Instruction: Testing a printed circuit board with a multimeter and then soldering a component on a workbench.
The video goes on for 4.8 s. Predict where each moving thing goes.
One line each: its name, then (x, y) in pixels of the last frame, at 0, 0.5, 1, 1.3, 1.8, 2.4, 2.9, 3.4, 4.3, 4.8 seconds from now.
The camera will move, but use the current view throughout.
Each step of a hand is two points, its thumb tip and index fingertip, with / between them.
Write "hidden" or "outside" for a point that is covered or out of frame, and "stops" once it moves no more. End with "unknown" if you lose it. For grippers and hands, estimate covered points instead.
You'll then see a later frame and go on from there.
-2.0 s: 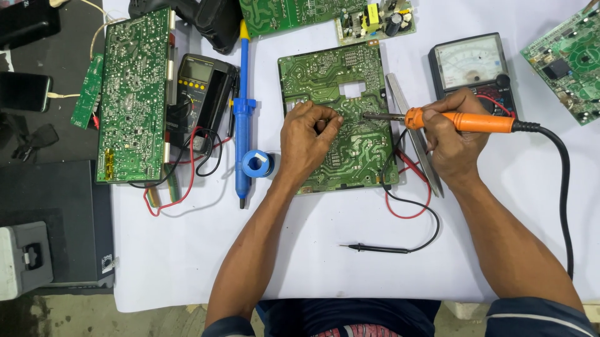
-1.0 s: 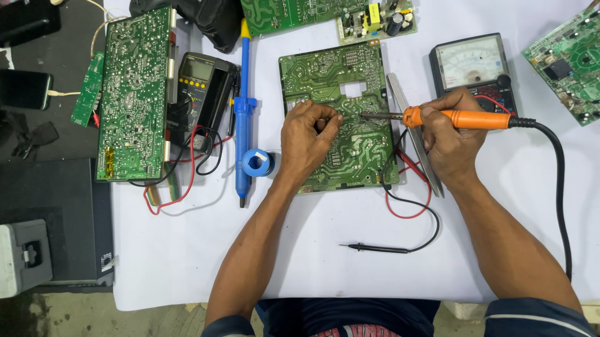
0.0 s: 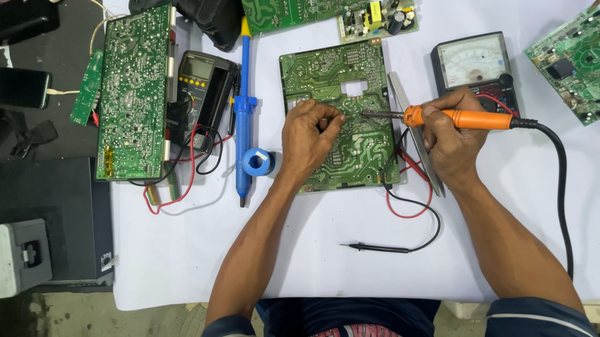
orange soldering iron: (458, 119) (457, 122) (466, 120) (463, 121) (457, 123) (453, 123) (456, 126) (454, 127) (445, 129) (441, 128)
thin solder wire: (351, 115) (348, 117) (350, 118) (353, 118) (349, 118) (343, 118) (343, 122) (345, 126) (342, 125) (338, 125)
left hand: (342, 118)/(337, 122) (340, 119)/(334, 127) (341, 119)/(336, 125) (344, 119)/(339, 125) (341, 122)/(337, 125) (334, 121)/(332, 122) (335, 125)/(332, 126) (336, 127)/(334, 128) (332, 128)/(330, 127) (329, 127)/(327, 127)
right hand: (430, 109)/(437, 114) (428, 113)/(435, 117) (436, 112)/(444, 117) (434, 114)/(440, 119) (423, 114)/(424, 115) (419, 114)/(419, 114) (420, 119)/(421, 120) (419, 122)/(421, 123) (411, 122)/(412, 123) (409, 121)/(412, 121)

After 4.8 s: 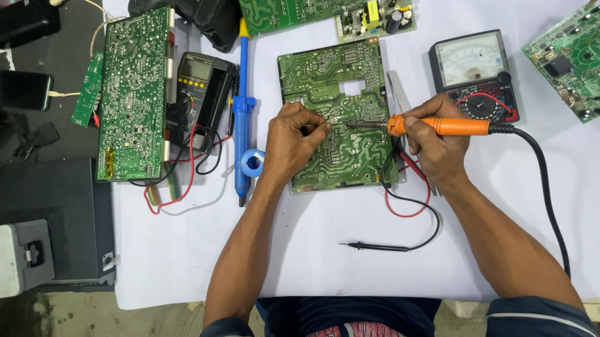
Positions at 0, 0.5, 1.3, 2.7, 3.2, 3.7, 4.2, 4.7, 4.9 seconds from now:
orange soldering iron: (439, 126) (435, 129) (436, 132) (424, 134) (429, 133) (430, 131) (423, 134) (420, 136) (419, 137)
thin solder wire: (337, 124) (333, 125) (333, 130) (327, 131) (325, 133) (327, 131) (324, 131) stops
left hand: (328, 126)/(325, 126) (323, 129)/(321, 129) (323, 134)/(322, 134) (317, 137)/(315, 138) (315, 136)/(312, 138) (317, 135)/(316, 137) (314, 136)/(312, 138) stops
right hand: (408, 120)/(410, 119) (403, 122)/(405, 122) (403, 125)/(404, 126) (393, 127)/(394, 126) (396, 125)/(397, 124) (397, 124)/(399, 124) (392, 128)/(393, 127) stops

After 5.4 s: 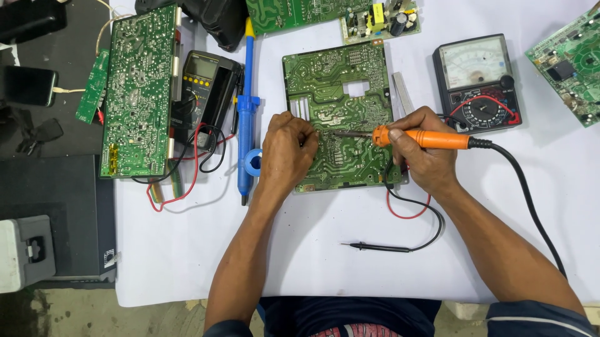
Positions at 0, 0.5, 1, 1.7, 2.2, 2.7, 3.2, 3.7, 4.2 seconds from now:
orange soldering iron: (421, 139) (419, 142) (438, 134) (435, 135) (437, 134) (437, 137) (436, 139) (434, 141) (434, 145)
thin solder wire: (323, 133) (323, 140) (331, 143) (333, 139) (334, 138) (333, 142) (333, 145) (332, 150) (332, 157)
left hand: (312, 137)/(311, 139) (312, 143)/(312, 143) (320, 146)/(320, 147) (322, 142)/(322, 143) (324, 140)/(323, 140) (324, 144)/(323, 144) (322, 148)/(321, 147) (322, 153)/(320, 153) (321, 160)/(320, 160)
right hand: (393, 131)/(393, 130) (390, 135)/(390, 137) (409, 128)/(412, 132) (404, 129)/(406, 132) (406, 128)/(409, 132) (406, 131)/(409, 134) (405, 133)/(407, 136) (403, 137)/(404, 142) (403, 144)/(405, 147)

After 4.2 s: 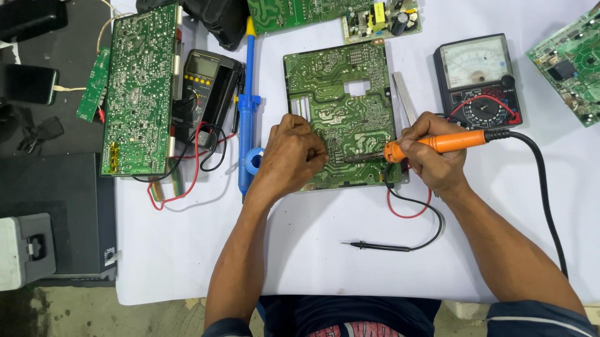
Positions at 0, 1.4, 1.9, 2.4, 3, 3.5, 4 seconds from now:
orange soldering iron: (435, 144) (429, 144) (425, 144) (423, 143) (422, 144) (424, 143) (420, 147)
right hand: (403, 143)/(406, 147) (399, 141)/(400, 144) (395, 137)/(398, 143) (395, 135)/(397, 142) (394, 136)/(396, 141) (394, 136)/(396, 139) (392, 140)/(394, 146)

